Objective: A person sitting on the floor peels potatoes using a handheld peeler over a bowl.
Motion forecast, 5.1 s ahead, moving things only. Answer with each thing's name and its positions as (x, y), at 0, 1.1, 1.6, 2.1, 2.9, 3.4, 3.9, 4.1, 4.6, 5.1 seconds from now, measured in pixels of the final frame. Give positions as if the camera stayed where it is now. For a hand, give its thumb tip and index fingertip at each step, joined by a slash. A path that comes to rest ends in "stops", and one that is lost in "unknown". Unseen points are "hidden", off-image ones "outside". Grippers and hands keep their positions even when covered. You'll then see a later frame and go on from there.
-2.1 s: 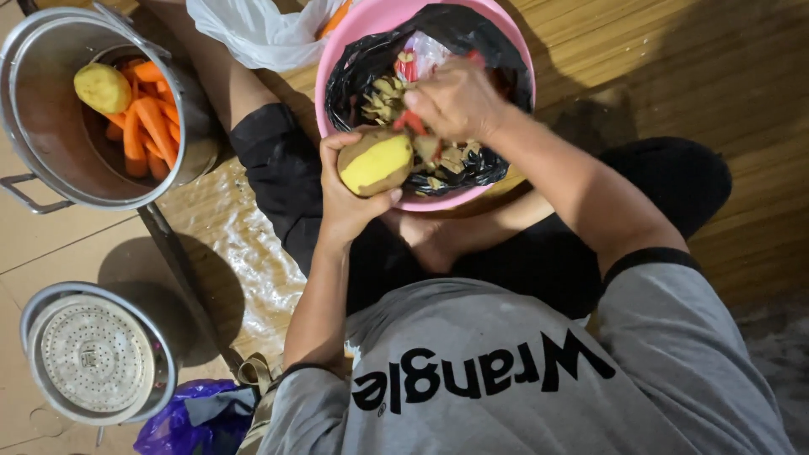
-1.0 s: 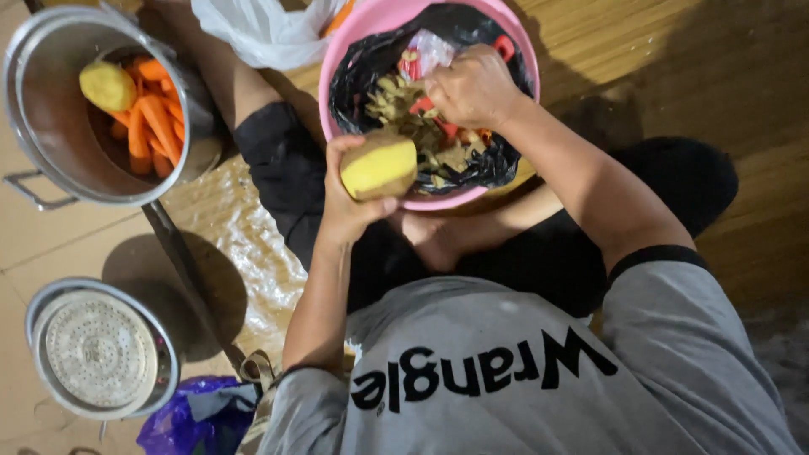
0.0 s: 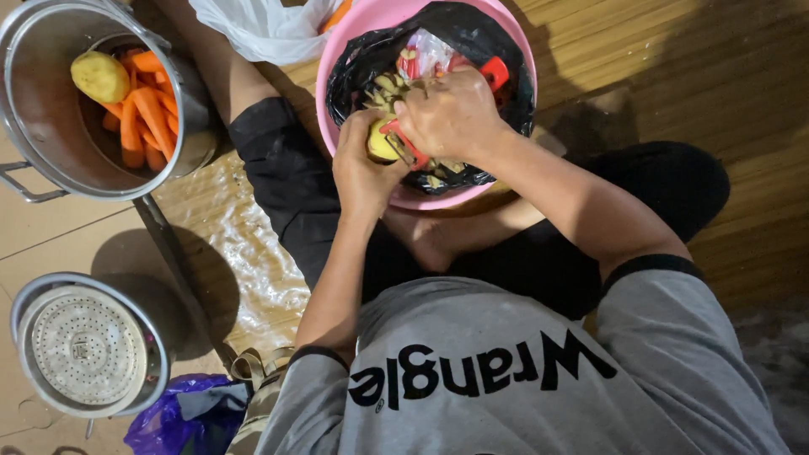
red handheld peeler: (407, 142) (420, 141) (426, 128) (410, 140) (416, 138) (426, 112) (426, 127) (442, 109) stops
left hand: (413, 157)/(384, 120) (402, 168)/(375, 126) (406, 173)/(378, 127) (403, 162)/(380, 120) (405, 159)/(382, 115) (402, 155)/(377, 112) (411, 169)/(389, 130) (412, 177)/(384, 137) (402, 183)/(365, 132) (401, 188)/(370, 133)
right hand: (402, 97)/(424, 106) (413, 95)/(436, 115) (428, 82)/(448, 107) (411, 93)/(434, 116) (420, 93)/(439, 114) (426, 69)/(452, 97) (425, 81)/(449, 110) (441, 66)/(466, 97) (436, 72)/(461, 98) (442, 61)/(463, 94)

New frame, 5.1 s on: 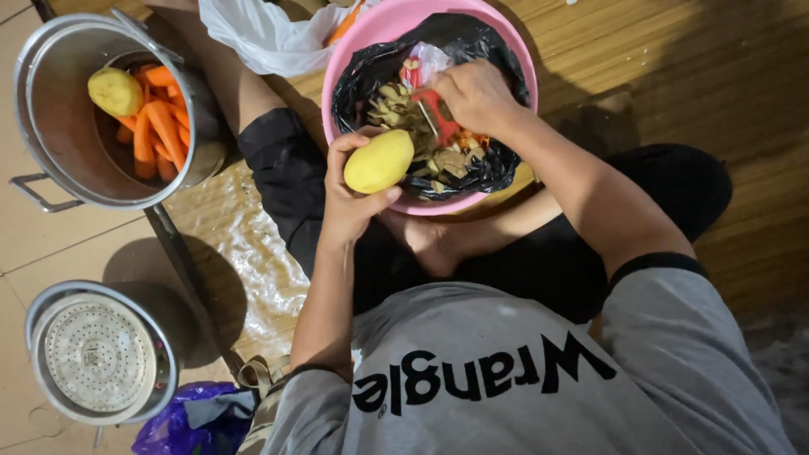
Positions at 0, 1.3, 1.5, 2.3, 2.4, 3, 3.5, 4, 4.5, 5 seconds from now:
yellow peeled potato: (378, 162) (395, 167) (392, 169) (384, 166) (384, 152) (390, 157) (389, 161) (386, 161) (380, 156) (379, 166)
red handheld peeler: (437, 114) (407, 162) (409, 159) (438, 127) (424, 129) (429, 125) (433, 120) (425, 130) (415, 134) (441, 121)
left hand: (399, 195)/(367, 142) (415, 182)/(386, 129) (415, 180)/(383, 129) (405, 181)/(379, 134) (399, 178)/(375, 128) (399, 176)/(375, 123) (402, 174)/(381, 129) (407, 177)/(376, 142) (404, 175)/(366, 134) (401, 182)/(365, 140)
right hand: (437, 74)/(457, 105) (394, 122)/(422, 128) (397, 116)/(424, 126) (432, 85)/(456, 115) (422, 94)/(445, 118) (416, 87)/(444, 109) (429, 80)/(451, 105) (419, 89)/(440, 118) (410, 92)/(439, 122) (435, 82)/(449, 106)

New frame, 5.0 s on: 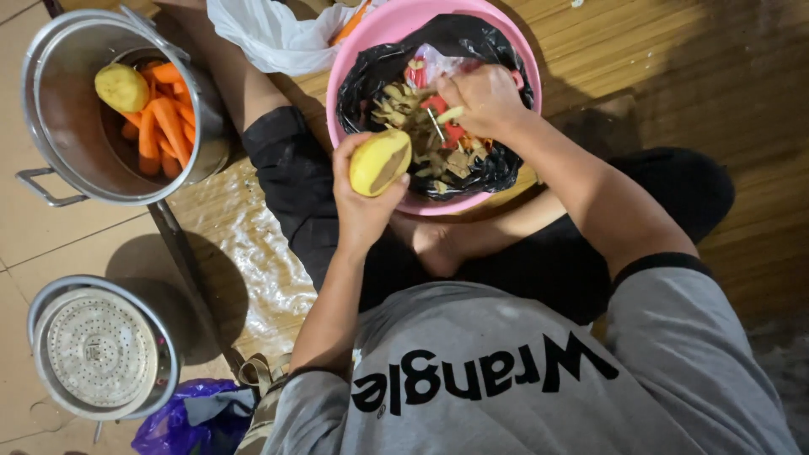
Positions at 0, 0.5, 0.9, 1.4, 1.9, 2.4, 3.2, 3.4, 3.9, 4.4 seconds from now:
yellow peeled potato: (380, 163) (389, 160) (394, 159) (395, 160) (386, 156) (386, 157) (367, 161) (377, 164) (376, 163) (150, 102)
red handheld peeler: (444, 118) (410, 160) (437, 121) (420, 141) (411, 140) (419, 140) (437, 112) (420, 142) (414, 145) (445, 117)
left hand: (403, 180)/(367, 136) (411, 187)/(386, 128) (411, 184)/(384, 127) (415, 181)/(386, 126) (407, 177)/(380, 123) (408, 177)/(374, 123) (367, 209)/(358, 127) (384, 209)/(368, 133) (390, 190)/(383, 144) (187, 125)/(139, 74)
right hand: (438, 77)/(452, 103) (393, 120)/(420, 125) (429, 82)/(457, 111) (415, 94)/(438, 119) (407, 97)/(425, 114) (410, 90)/(433, 108) (436, 65)/(461, 100) (421, 89)/(445, 122) (414, 98)/(438, 125) (438, 100)/(470, 103)

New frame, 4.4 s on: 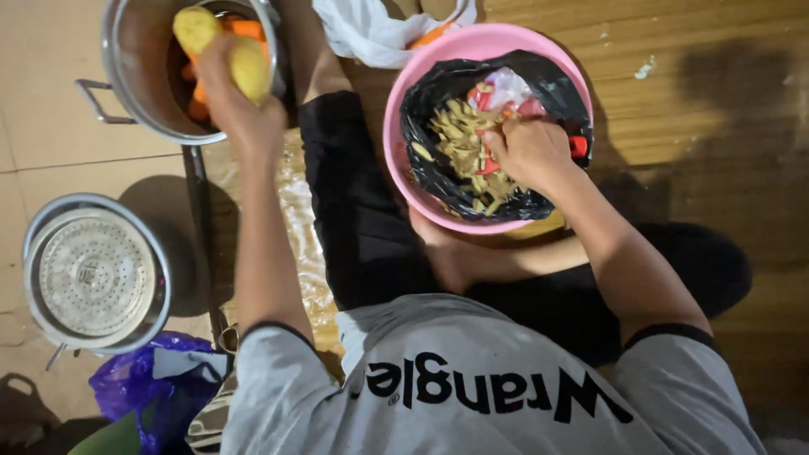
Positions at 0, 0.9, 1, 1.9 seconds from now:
yellow peeled potato: (248, 70) (227, 114) stops
left hand: (264, 100)/(246, 44) outside outside (368, 24)/(393, 21)
right hand: (492, 133)/(517, 143) (499, 160)/(511, 155) (504, 163)/(510, 163) (497, 152)/(510, 151)

